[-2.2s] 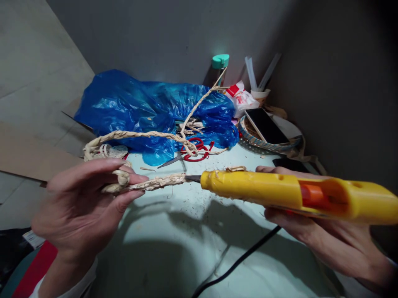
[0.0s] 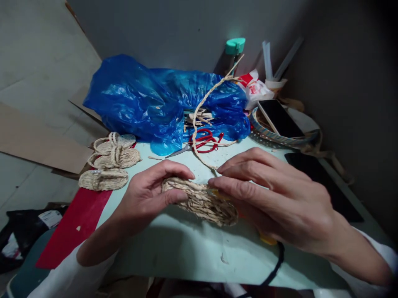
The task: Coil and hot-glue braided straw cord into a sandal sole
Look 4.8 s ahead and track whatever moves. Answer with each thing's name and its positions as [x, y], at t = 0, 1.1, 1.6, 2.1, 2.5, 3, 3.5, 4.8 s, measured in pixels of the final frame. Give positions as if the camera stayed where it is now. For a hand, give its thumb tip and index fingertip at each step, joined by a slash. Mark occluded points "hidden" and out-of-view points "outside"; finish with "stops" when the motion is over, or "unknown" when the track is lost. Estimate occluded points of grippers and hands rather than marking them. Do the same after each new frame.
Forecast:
coiled straw sandal sole: [200, 201] [197, 195] [196, 192] [198, 188] [202, 189] [204, 191] [208, 191] [208, 200]
braided straw cord: [198, 153] [218, 149] [222, 151] [218, 145] [221, 144] [222, 145] [223, 144] [231, 150]
left hand: [189, 192]/[193, 178] [186, 183]/[190, 180] [188, 182]/[187, 177] [192, 177]/[190, 171] [198, 197]/[205, 174] [193, 192]/[207, 177] [204, 196]/[224, 178] [204, 202]/[227, 184]
right hand: [228, 192]/[216, 189] [238, 195]/[218, 193] [223, 208]/[215, 192] [217, 206]/[215, 183] [220, 207]/[217, 180] [221, 207]/[217, 182] [219, 206]/[214, 179] [259, 164]/[241, 155]

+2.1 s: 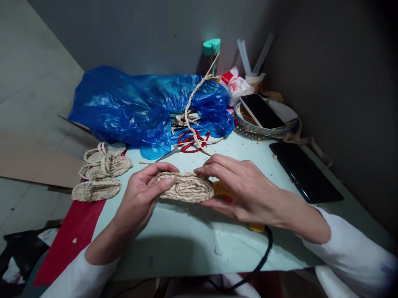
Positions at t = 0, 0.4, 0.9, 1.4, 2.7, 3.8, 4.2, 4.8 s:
coiled straw sandal sole: [183, 187] [188, 187] [190, 189] [194, 189] [191, 197] [194, 196] [189, 186] [203, 156]
braided straw cord: [199, 144] [202, 143] [203, 143] [205, 143] [208, 147] [209, 146] [205, 143] [202, 127]
left hand: [177, 177]/[176, 172] [187, 195]/[190, 172] [182, 191]/[192, 176] [192, 194]/[205, 174] [190, 199]/[206, 180] [186, 197]/[198, 177] [183, 188]/[191, 164] unknown
right hand: [202, 202]/[200, 180] [205, 202]/[202, 177] [207, 202]/[202, 179] [204, 202]/[199, 177] [231, 157]/[214, 151] [216, 191]/[207, 192] [205, 196]/[196, 182] [231, 149]/[218, 136]

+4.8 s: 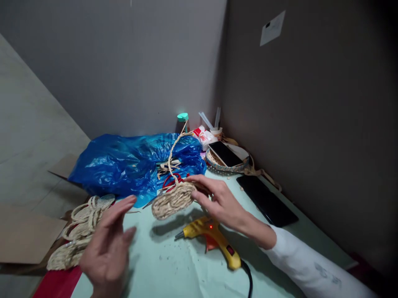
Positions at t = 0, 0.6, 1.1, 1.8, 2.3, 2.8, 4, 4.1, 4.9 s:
coiled straw sandal sole: [174, 200] [185, 184] [178, 206] [177, 225] [174, 231] [171, 231] [175, 224] [177, 227] [181, 213]
braided straw cord: [174, 177] [176, 163] [181, 181] [171, 187] [171, 187] [171, 187] [179, 183] [179, 184] [175, 184]
right hand: [193, 192]/[184, 183] [212, 176]/[204, 163] [212, 203]/[200, 196] [203, 219]/[190, 217] [202, 226]/[190, 229] [194, 219]/[188, 225] [177, 213]/[181, 212] [177, 213]/[181, 212] [183, 204]/[185, 200]

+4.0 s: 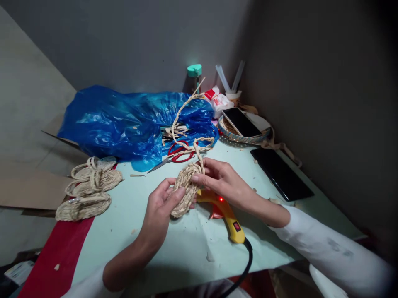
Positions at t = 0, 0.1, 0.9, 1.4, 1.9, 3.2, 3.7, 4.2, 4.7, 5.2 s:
coiled straw sandal sole: [185, 190] [187, 192] [193, 179] [208, 149] [210, 162] [175, 201] [175, 199] [178, 201] [183, 209] [163, 195]
braided straw cord: [194, 146] [193, 147] [191, 145] [182, 134] [187, 135] [189, 150] [193, 156] [195, 157] [191, 162] [189, 160]
left hand: [187, 186]/[186, 185] [189, 189]/[188, 188] [177, 183]/[182, 173] [181, 184]/[176, 178] [184, 173]/[186, 173] [176, 187]/[177, 172] [173, 188]/[177, 172] [182, 189]/[184, 180] [187, 197]/[194, 186] [168, 178]/[174, 168]
right hand: [189, 179]/[192, 178] [189, 179]/[192, 179] [198, 170]/[198, 166] [222, 136]/[215, 139] [216, 142]/[210, 142] [202, 172]/[193, 160] [206, 175]/[202, 176] [210, 172]/[213, 181] [210, 166]/[208, 169] [218, 158]/[213, 150]

